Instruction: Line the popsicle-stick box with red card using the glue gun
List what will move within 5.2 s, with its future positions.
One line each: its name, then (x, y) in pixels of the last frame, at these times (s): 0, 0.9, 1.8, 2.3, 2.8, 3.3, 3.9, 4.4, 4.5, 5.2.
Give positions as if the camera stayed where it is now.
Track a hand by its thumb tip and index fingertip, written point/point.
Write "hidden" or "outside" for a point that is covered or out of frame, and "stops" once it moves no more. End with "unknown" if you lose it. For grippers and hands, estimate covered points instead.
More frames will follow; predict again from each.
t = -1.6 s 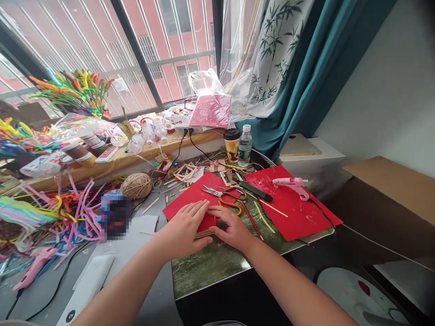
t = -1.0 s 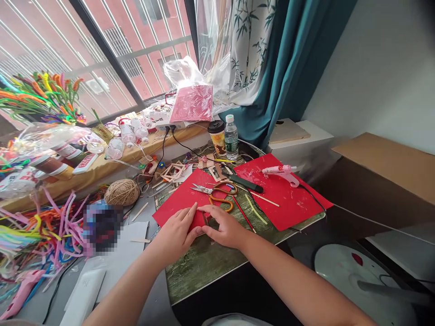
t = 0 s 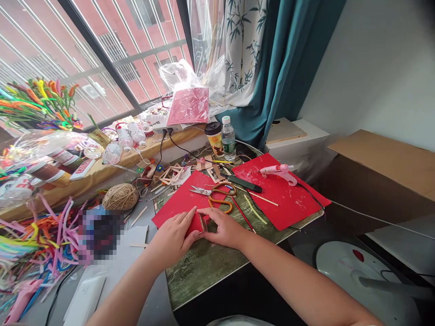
left hand: (198, 231)/(198, 208) (199, 233)/(198, 207) (200, 233)/(198, 209) (202, 235)/(199, 208) (200, 232)/(197, 214) stops
right hand: (201, 236)/(196, 210) (200, 232)/(195, 213) (203, 233)/(195, 225) (204, 232)/(197, 229) (205, 231)/(198, 229) (207, 231)/(198, 230) (211, 228)/(202, 225) (205, 233)/(197, 225) (203, 233)/(198, 224) (204, 232)/(199, 218)

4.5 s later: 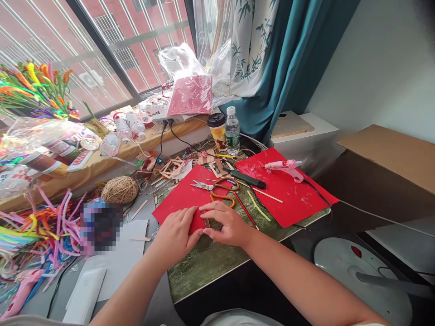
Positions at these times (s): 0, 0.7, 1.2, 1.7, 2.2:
right hand: (205, 230)/(199, 220) (205, 229)/(201, 214) (207, 229)/(199, 211) (207, 230)/(200, 212) (287, 172)/(295, 163)

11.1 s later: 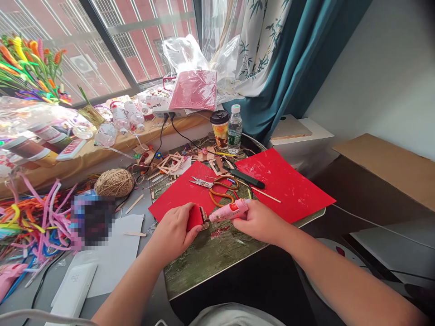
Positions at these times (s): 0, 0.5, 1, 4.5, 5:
pink hot glue gun: (234, 209) (234, 213) (234, 213) (225, 198) (235, 197)
right hand: (237, 222)/(218, 213) (238, 226)/(215, 216) (238, 225)/(215, 217) (229, 209)/(212, 200) unknown

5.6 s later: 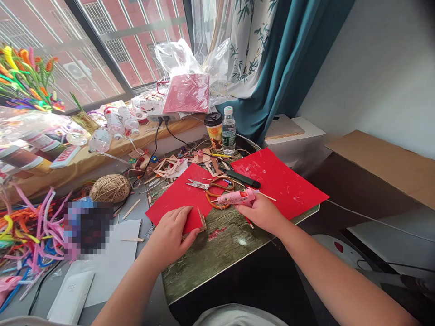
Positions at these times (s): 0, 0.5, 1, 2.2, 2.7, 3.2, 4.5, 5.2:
pink hot glue gun: (242, 196) (283, 173) (275, 175) stops
left hand: (197, 228)/(194, 211) (197, 228)/(194, 210) (197, 228)/(193, 210) (198, 231)/(196, 209) (198, 231)/(196, 211) (196, 231)/(192, 210) (196, 230)/(201, 216) (195, 229)/(201, 220)
right hand: (236, 207)/(223, 199) (277, 180)/(272, 177) (274, 183)/(270, 179) (202, 230)/(200, 206) (206, 229)/(193, 209) (203, 231)/(194, 211) (203, 230)/(201, 202) (203, 229)/(201, 203)

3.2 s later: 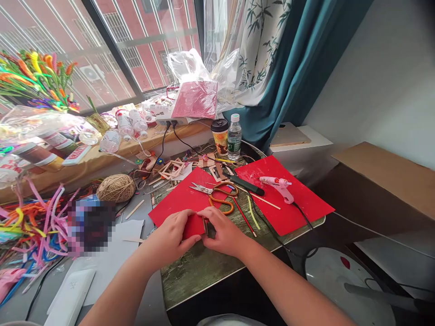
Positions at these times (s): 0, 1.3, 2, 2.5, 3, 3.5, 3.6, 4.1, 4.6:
popsicle-stick box frame: (205, 228) (207, 224) (206, 224) (206, 224) (205, 227) (197, 236) stops
left hand: (198, 236)/(195, 214) (199, 235)/(204, 221) (198, 234)/(204, 225) (197, 234)/(204, 221) (179, 230)/(180, 213) (180, 237)/(180, 217) stops
right hand: (205, 236)/(197, 215) (205, 235)/(204, 206) (205, 234)/(204, 207) (205, 235)/(204, 208) (206, 236)/(203, 214) (206, 234)/(198, 224) (206, 235)/(198, 227) (206, 237)/(200, 230) (204, 233)/(197, 220)

